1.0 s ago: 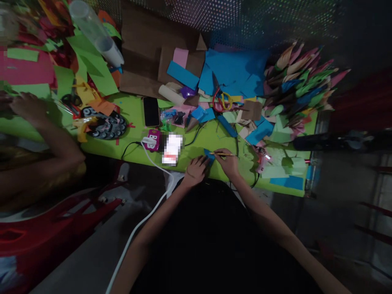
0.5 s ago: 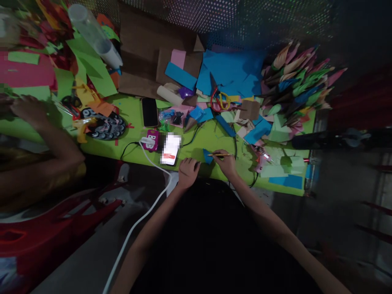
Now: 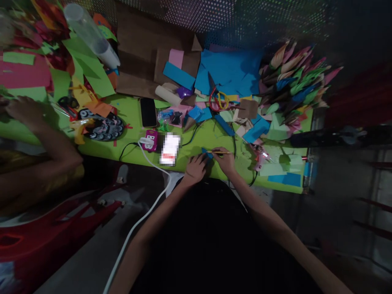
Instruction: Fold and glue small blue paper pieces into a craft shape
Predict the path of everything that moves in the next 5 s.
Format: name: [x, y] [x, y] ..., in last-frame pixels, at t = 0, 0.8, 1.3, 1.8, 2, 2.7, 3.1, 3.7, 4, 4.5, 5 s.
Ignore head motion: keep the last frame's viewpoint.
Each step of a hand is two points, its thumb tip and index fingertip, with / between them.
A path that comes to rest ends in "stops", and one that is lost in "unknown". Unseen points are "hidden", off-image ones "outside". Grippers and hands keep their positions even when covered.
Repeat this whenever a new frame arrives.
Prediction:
yellow pen-like tool: [219, 152] [226, 155] [216, 149] [220, 151] [224, 153] [220, 150] [216, 149] [218, 149] [225, 154] [230, 148] [214, 140]
left hand: [205, 167]/[209, 158] [206, 167]/[210, 158] [207, 167]/[210, 159] [207, 167]/[210, 158] [206, 167]/[210, 159] [206, 167]/[210, 158] [206, 167]/[210, 158] [206, 167]/[209, 159] [206, 167]/[209, 158] [206, 162]/[207, 157] [200, 156]/[201, 151]
right hand: [212, 151]/[212, 152] [217, 154]/[216, 155] [207, 148]/[206, 150] [210, 149]/[210, 151] [215, 153]/[214, 154] [210, 150]/[209, 152] [208, 148]/[207, 150] [209, 149]/[209, 151] [216, 153]/[215, 154] [221, 150]/[221, 150] [222, 152]/[224, 146]

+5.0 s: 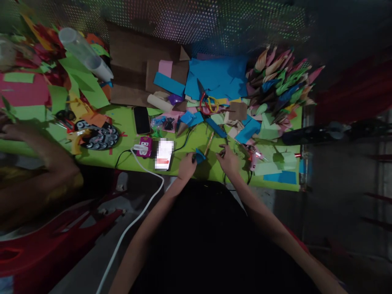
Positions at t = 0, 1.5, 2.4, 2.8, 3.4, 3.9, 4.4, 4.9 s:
left hand: [194, 160]/[195, 154] [193, 157]/[191, 156] [192, 158]/[190, 158] [189, 156]/[188, 158] [190, 158]/[188, 158] [189, 156]/[187, 156] [189, 155]/[187, 156] [194, 156]/[192, 156]
right hand: [216, 154]/[217, 148] [202, 157]/[206, 158] [203, 159]/[207, 159] [200, 159]/[204, 159] [199, 160]/[203, 160] [199, 160]/[204, 160] [199, 160]/[204, 160] [202, 158]/[205, 158]

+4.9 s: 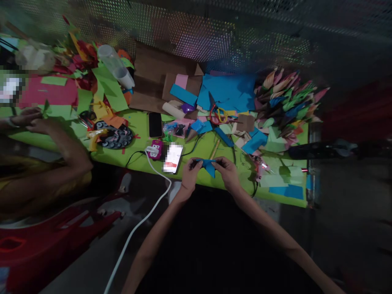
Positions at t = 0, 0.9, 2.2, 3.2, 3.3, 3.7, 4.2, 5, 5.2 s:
right hand: [211, 163]/[213, 164] [213, 163]/[215, 165] [213, 161]/[215, 164] [211, 162]/[213, 164] [211, 162]/[213, 164] [211, 163]/[213, 165] [209, 165]/[211, 166] [204, 170]/[204, 167] [207, 165]/[210, 166]

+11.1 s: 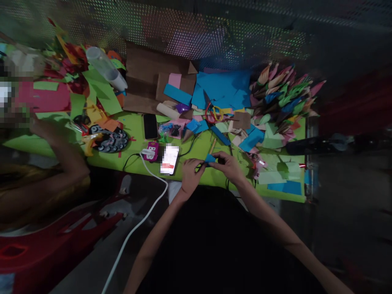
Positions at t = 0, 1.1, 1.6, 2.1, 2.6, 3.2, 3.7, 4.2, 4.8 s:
small folded blue paper: [210, 159] [212, 161] [212, 161] [210, 159] [206, 166] [208, 167] [205, 172] stops
left hand: [205, 164]/[206, 166] [206, 165]/[208, 163] [207, 166]/[208, 165] [204, 166]/[205, 166] [204, 167]/[204, 167] [206, 168]/[209, 166] [202, 165]/[203, 168] [205, 168]/[205, 172] [210, 172]/[207, 171]
right hand: [208, 163]/[210, 159] [213, 157]/[216, 158] [213, 158]/[216, 159] [212, 161]/[214, 153] [208, 168]/[204, 163] [209, 166]/[209, 162] [209, 179]/[202, 169] [206, 174]/[203, 174] [207, 171]/[207, 170]

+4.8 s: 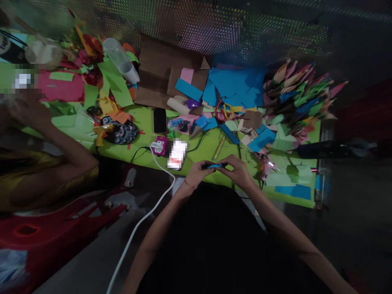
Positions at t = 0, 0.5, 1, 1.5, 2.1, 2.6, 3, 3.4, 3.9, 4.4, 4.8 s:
right hand: [216, 167]/[215, 166] [216, 166]/[216, 168] [214, 165]/[213, 167] [214, 162]/[214, 164] [217, 159]/[219, 162] [221, 159]/[221, 165] [221, 162]/[220, 160] [225, 161]/[222, 164] [223, 161]/[222, 156] [217, 164]/[219, 161] [219, 165]/[223, 167]

